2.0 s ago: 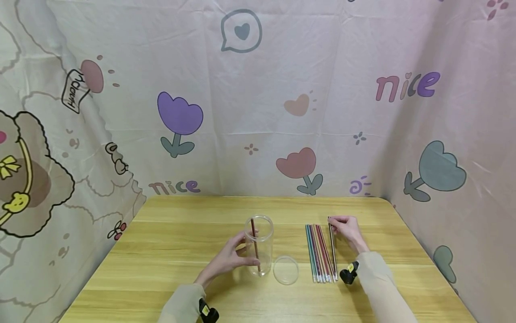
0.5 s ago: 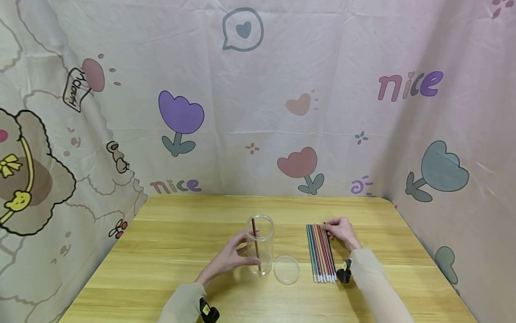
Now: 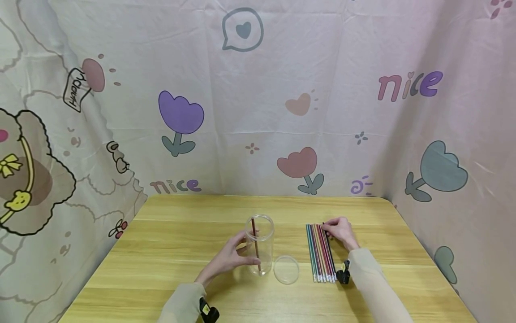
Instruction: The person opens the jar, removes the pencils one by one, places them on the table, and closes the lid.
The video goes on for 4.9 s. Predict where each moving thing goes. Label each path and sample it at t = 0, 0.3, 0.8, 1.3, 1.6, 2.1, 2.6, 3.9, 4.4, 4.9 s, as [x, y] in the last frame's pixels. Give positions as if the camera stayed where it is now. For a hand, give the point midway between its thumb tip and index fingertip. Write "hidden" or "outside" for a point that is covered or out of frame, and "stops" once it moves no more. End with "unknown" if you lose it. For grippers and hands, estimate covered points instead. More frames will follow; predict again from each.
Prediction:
right hand: [320, 229] [320, 229] [320, 229] [320, 230] [320, 226] [316, 215] [305, 209] [272, 213] [259, 218] [251, 222]

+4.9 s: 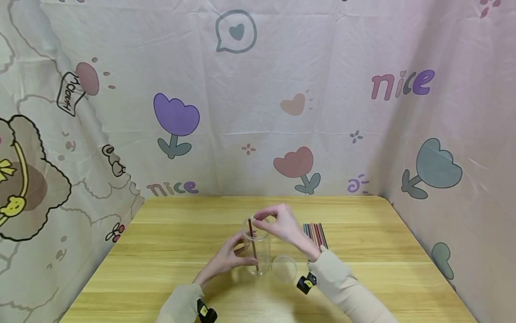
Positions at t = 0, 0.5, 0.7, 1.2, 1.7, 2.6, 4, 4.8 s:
red striped pencil: [254, 248] [254, 248] [253, 248] [252, 247] [253, 246] [257, 235] [283, 207] [305, 197]
right hand: [247, 222] [244, 224] [242, 225] [241, 227] [243, 226] [253, 211] [297, 180] [322, 174]

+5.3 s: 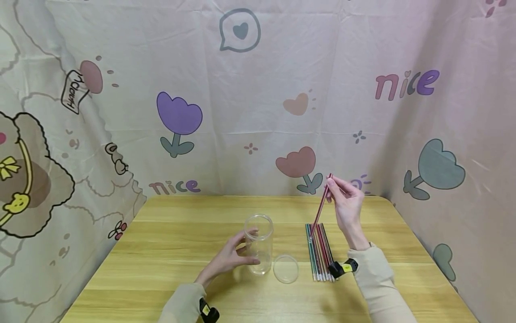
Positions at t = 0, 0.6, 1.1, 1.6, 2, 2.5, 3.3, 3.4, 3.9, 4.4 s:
red striped pencil: [321, 207] [327, 216] [332, 226] [335, 233] [336, 240] [335, 243] [333, 247] stops
right hand: [325, 179] [325, 186] [326, 196] [327, 205] [329, 212] [328, 216] [326, 223] [325, 224] [323, 227] [323, 230]

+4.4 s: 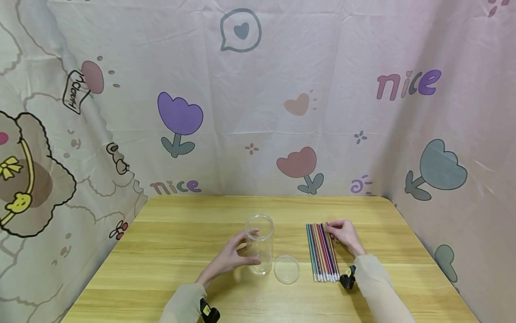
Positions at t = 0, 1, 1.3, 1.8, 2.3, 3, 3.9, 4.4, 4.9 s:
right hand: [324, 230] [323, 231] [322, 231] [323, 231] [323, 230] [311, 232] [287, 265] [283, 272] [282, 275]

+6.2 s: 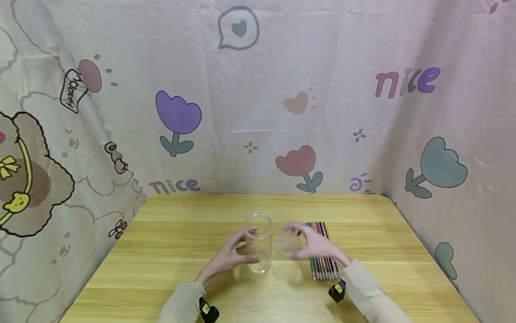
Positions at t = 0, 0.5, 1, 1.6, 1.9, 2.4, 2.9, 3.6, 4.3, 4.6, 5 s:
clear round jar lid: [288, 244] [290, 224] [278, 221] [264, 222] [260, 222] stops
right hand: [281, 246] [283, 226] [270, 222] [256, 225] [253, 224] stops

